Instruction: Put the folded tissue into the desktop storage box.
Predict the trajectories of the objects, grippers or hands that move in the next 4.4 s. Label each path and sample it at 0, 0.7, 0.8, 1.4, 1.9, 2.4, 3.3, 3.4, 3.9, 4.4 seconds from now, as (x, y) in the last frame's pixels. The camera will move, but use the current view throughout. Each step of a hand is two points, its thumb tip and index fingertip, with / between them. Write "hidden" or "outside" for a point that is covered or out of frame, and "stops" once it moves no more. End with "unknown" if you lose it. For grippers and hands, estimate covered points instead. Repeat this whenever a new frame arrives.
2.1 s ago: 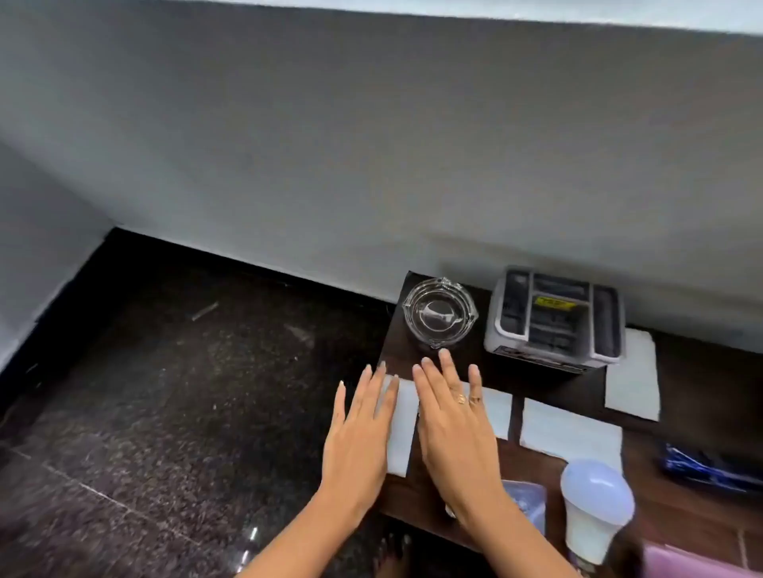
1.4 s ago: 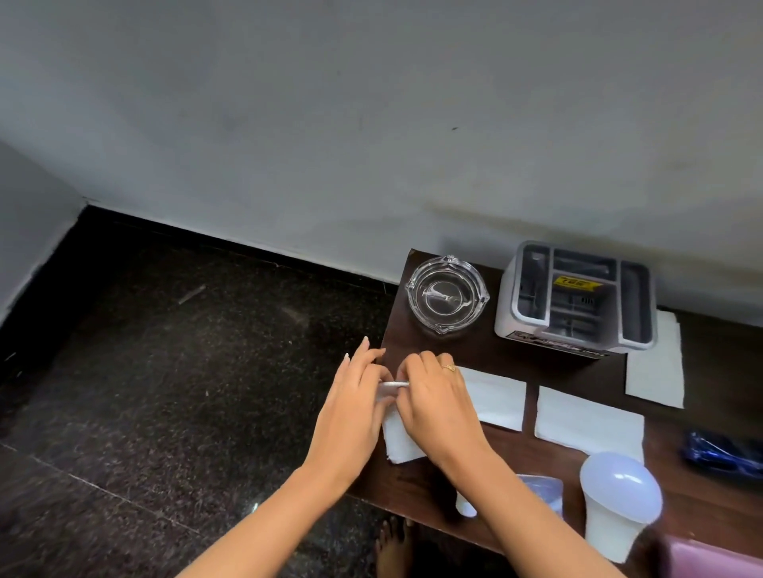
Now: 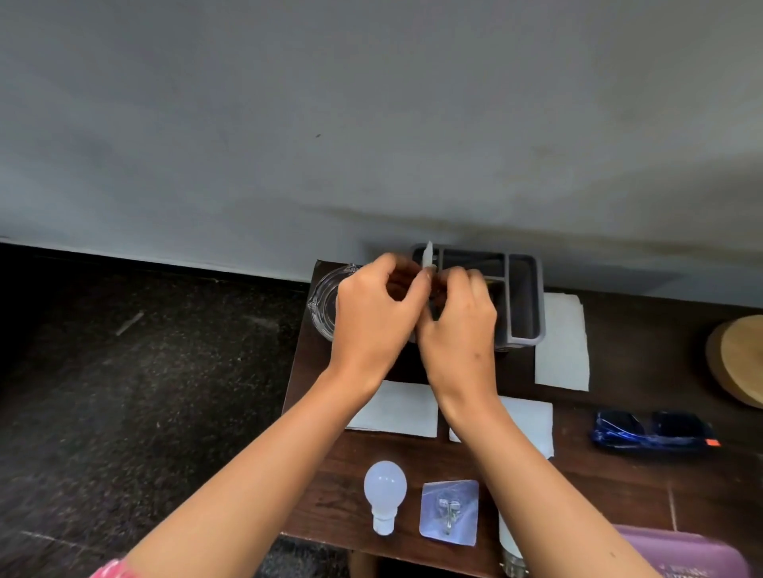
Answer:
folded white tissue: (427, 265) (415, 276) stops
folded white tissue: (396, 409) (385, 407) (387, 408) (411, 347) (488, 216) (476, 243) (486, 259) stops
folded white tissue: (519, 425) (519, 425) (519, 425) (519, 425) (519, 425) (519, 425) (477, 416) (478, 416) (482, 386) (495, 297)
left hand: (427, 266)/(422, 267) (381, 402)/(362, 354) (378, 396)/(361, 357) (417, 349)/(417, 336) (463, 205)/(461, 200) (461, 240)/(460, 234) (463, 419)/(450, 379) (469, 411)/(456, 378) (468, 380)/(476, 370) (481, 278)/(489, 277)
right hand: (421, 284)/(429, 278) (412, 433)/(403, 386) (419, 435)/(407, 388) (435, 360)/(410, 355) (515, 239)/(508, 222) (488, 253)/(487, 246) (483, 409)/(479, 374) (485, 395)/(483, 365) (489, 389)/(486, 372) (508, 299)/(495, 286)

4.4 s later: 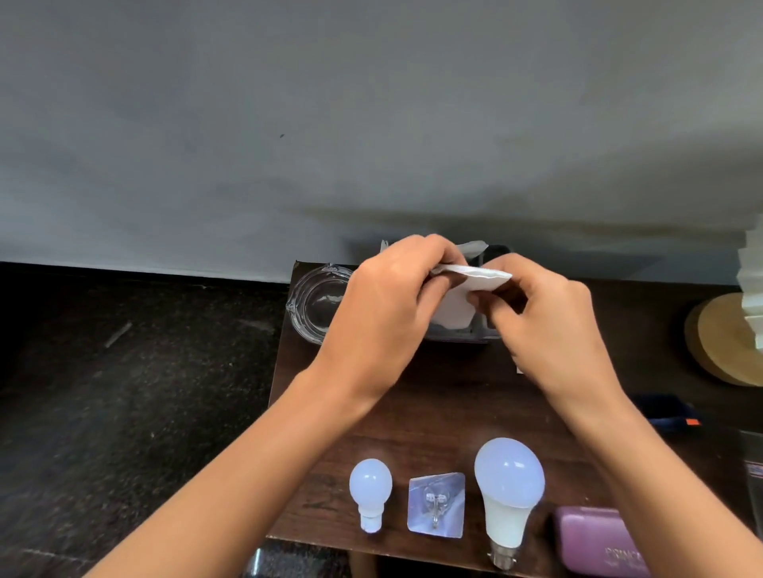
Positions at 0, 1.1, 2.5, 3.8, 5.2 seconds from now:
folded white tissue: (464, 290) (454, 311) (443, 325) stops
folded white tissue: hidden hidden (549, 369) (533, 269) (515, 275)
left hand: (448, 271)/(456, 269) (433, 304)/(442, 299) (551, 283)/(550, 265) (502, 221)/(529, 222) (599, 368)/(625, 341)
right hand: (479, 290)/(466, 278) (470, 311)/(468, 299) (567, 321)/(561, 315) (518, 284)/(528, 283) (635, 382)/(630, 365)

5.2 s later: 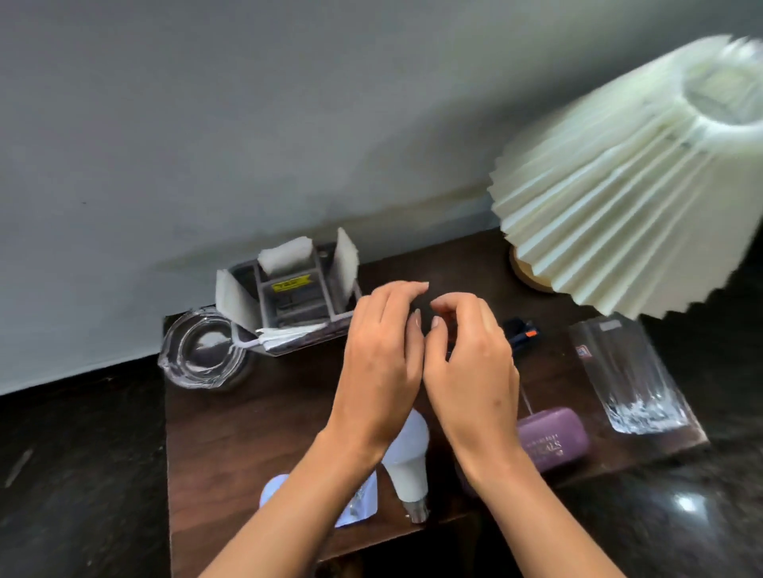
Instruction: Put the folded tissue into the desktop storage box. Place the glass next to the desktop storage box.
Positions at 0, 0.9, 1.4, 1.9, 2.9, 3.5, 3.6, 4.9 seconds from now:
clear drinking glass: (627, 375) (613, 351) (624, 365) (467, 395) (169, 336) (179, 330) (180, 329) (176, 337)
left hand: (412, 315)/(423, 286) (616, 344)/(579, 326) (620, 355)/(580, 323) (471, 405)/(416, 345) (169, 377)/(99, 330) (179, 364)/(121, 323) (182, 363)/(124, 323) (238, 475)/(210, 430)
right hand: (437, 316)/(431, 304) (604, 371)/(646, 325) (609, 374)/(652, 330) (437, 440)/(488, 346) (182, 384)/(181, 307) (190, 372)/(195, 303) (187, 372)/(191, 301) (237, 400)/(222, 359)

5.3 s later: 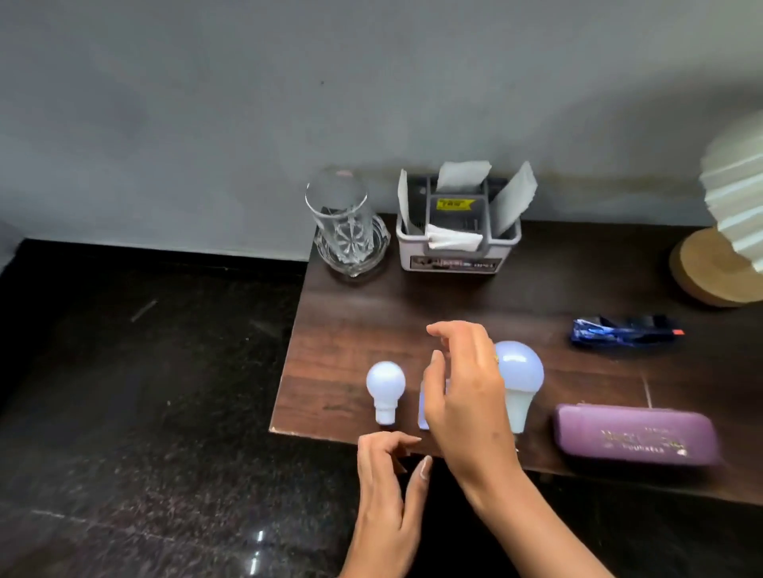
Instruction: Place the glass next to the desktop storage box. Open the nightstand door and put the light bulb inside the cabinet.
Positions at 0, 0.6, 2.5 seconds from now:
dark wooden cabinet door: hidden (401, 468) (355, 446)
dark wooden cabinet door: hidden (676, 562) outside
left hand: (429, 464)/(428, 443) (491, 525)/(471, 491) outside
right hand: (440, 353)/(428, 329) (554, 567)/(542, 545) outside

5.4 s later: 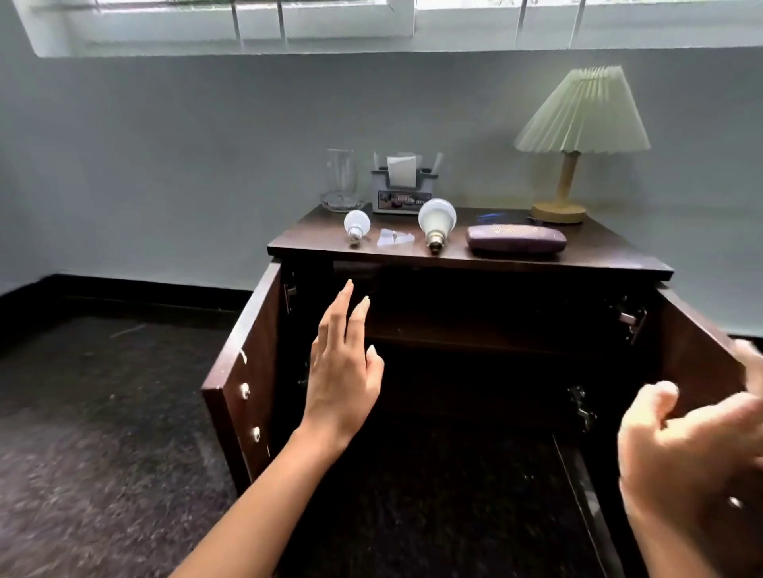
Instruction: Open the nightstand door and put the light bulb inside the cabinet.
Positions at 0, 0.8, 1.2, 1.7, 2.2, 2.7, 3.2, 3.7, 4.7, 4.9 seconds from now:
small white light bulb: (356, 225) (359, 229) (355, 215) (375, 317) (375, 307) (377, 299) stops
clear adhesive wall hook: (395, 238) (395, 238) (395, 238) (395, 238) (395, 238) (395, 238) (393, 229) (398, 308) (410, 293) (410, 293)

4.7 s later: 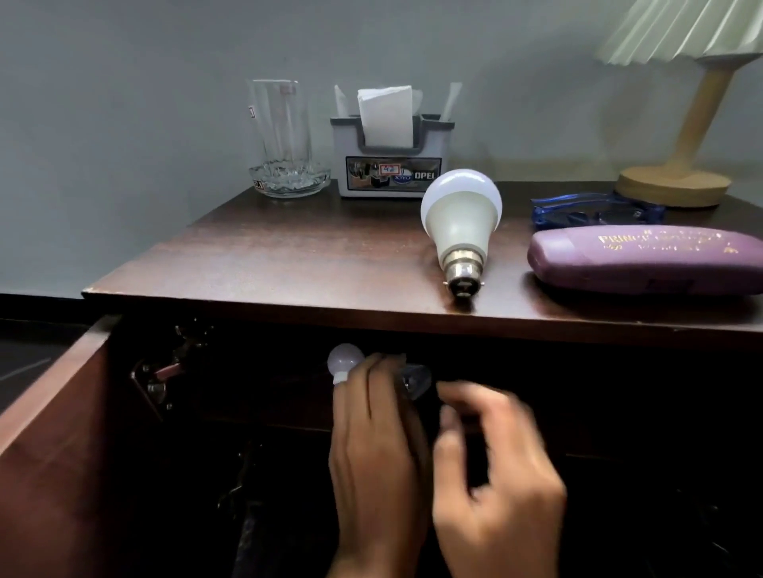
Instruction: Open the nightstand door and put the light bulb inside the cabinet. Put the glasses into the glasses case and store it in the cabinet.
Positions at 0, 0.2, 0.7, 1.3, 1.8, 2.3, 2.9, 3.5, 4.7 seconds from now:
large white light bulb: (461, 226) (461, 226) (455, 194) (506, 511) (479, 365) (479, 363) (484, 366) hidden hidden
purple glasses case: (650, 260) (650, 260) (650, 260) (650, 260) (650, 260) (650, 260) (650, 260) (654, 250) (612, 236)
left hand: (414, 388)/(408, 362) (381, 242)/(379, 192) (427, 185)/(437, 187) (524, 489)/(485, 445) (474, 345)/(455, 332) (467, 339)/(445, 340) (496, 414)/(510, 399) (701, 277)/(563, 189) (591, 297)/(534, 168)
right hand: (451, 404)/(432, 383) (482, 172)/(487, 127) (433, 186)/(444, 150) (493, 566)/(500, 417) (466, 366)/(488, 336) (463, 369)/(491, 346) (529, 464)/(527, 432) (710, 276)/(673, 226) (628, 167)/(592, 174)

